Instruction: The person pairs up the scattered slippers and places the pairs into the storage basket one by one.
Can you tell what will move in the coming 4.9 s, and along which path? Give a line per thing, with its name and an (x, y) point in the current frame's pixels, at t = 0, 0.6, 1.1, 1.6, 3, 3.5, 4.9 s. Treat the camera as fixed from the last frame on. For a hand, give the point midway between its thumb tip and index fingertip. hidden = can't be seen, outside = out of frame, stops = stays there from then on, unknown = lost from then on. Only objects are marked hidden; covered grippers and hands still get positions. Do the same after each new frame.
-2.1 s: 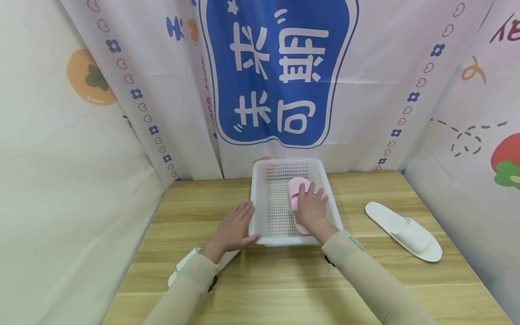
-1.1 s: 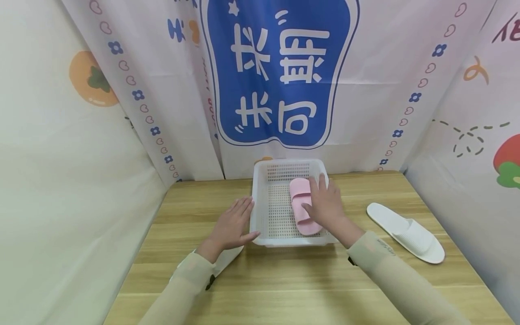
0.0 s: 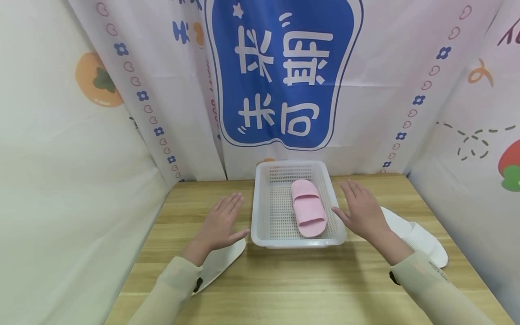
white slipper: (412, 236) (412, 236) (412, 236) (412, 236) (402, 231) (402, 230) (406, 230)
left hand: (239, 213) (228, 216) (217, 221) (207, 238) (201, 261) (199, 264) (198, 258)
right hand: (330, 195) (354, 199) (372, 204) (389, 213) (401, 235) stops

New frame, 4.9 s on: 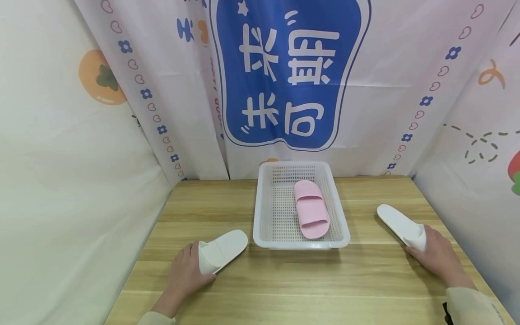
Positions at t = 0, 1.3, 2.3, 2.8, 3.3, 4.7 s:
white slipper: (213, 256) (205, 240) (204, 227) (204, 221) (206, 214) (222, 204)
white slipper: (414, 235) (418, 222) (423, 212) (424, 208) (423, 205) (414, 197)
left hand: (200, 258) (191, 243) (190, 231) (189, 225) (190, 220) (207, 207)
right hand: (405, 237) (415, 226) (418, 219) (419, 212) (419, 209) (411, 201)

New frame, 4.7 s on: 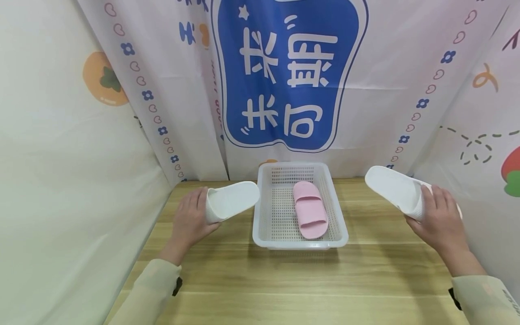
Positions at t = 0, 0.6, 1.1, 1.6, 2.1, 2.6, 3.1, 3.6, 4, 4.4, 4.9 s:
white slipper: (222, 204) (229, 204) (232, 203) (237, 202) (242, 202) (246, 202) (252, 201) (256, 201) (260, 201) (263, 201) (267, 201)
white slipper: (410, 196) (405, 194) (402, 195) (399, 195) (394, 195) (386, 194) (378, 195) (372, 195) (365, 197) (358, 198) (347, 200)
left hand: (207, 207) (213, 206) (217, 206) (222, 204) (228, 203) (234, 203) (239, 203) (242, 202) (246, 203) (249, 202) (253, 202)
right hand: (408, 200) (402, 199) (399, 199) (397, 198) (392, 198) (384, 198) (376, 199) (370, 200) (364, 201) (357, 202) (347, 204)

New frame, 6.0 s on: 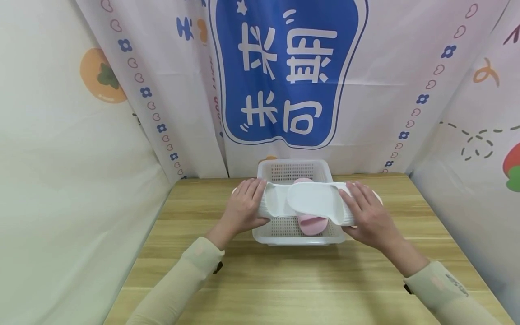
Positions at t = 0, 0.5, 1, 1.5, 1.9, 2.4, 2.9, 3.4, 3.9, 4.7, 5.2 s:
white slipper: (271, 200) (272, 200) (272, 201) (272, 202) (274, 203) (276, 204) (277, 204) (279, 205) (283, 206) stops
white slipper: (335, 201) (328, 203) (323, 204) (320, 205) (318, 206) (316, 206) (315, 206) (313, 206) (312, 207) stops
left hand: (260, 201) (263, 201) (266, 202) (269, 203) (272, 203) (274, 203) (276, 204) (278, 205) (281, 206) stops
right hand: (334, 207) (328, 209) (323, 209) (319, 211) (317, 212) (315, 212) (312, 212) (308, 212) (303, 212) (299, 212) (298, 214)

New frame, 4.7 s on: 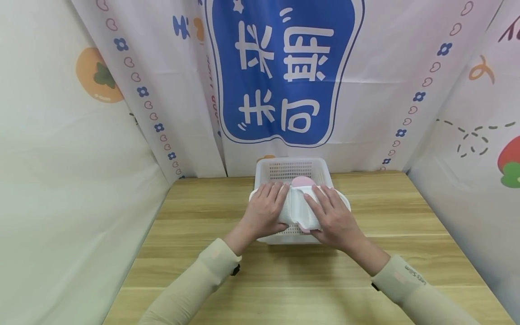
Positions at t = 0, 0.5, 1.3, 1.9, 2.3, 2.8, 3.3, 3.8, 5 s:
right hand: (297, 211) (296, 212) (295, 214) (297, 214) (296, 215) (300, 223) stops

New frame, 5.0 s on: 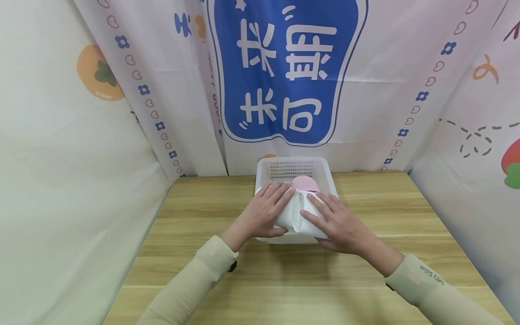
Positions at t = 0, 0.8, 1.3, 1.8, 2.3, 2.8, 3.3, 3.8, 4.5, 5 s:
white slipper: (288, 209) (292, 200) (296, 192) (296, 187) (297, 184) (295, 179) (291, 177) (291, 175) (285, 177) (283, 178)
white slipper: (309, 214) (313, 208) (318, 204) (317, 200) (315, 198) (308, 193) (302, 191) (299, 189) (291, 189) (290, 189)
left hand: (284, 210) (276, 208) (265, 208) (258, 213) (255, 217) stops
right hand: (301, 226) (306, 218) (311, 212) (310, 208) (308, 204) (299, 200) (293, 194) (289, 192) (280, 191) (276, 190)

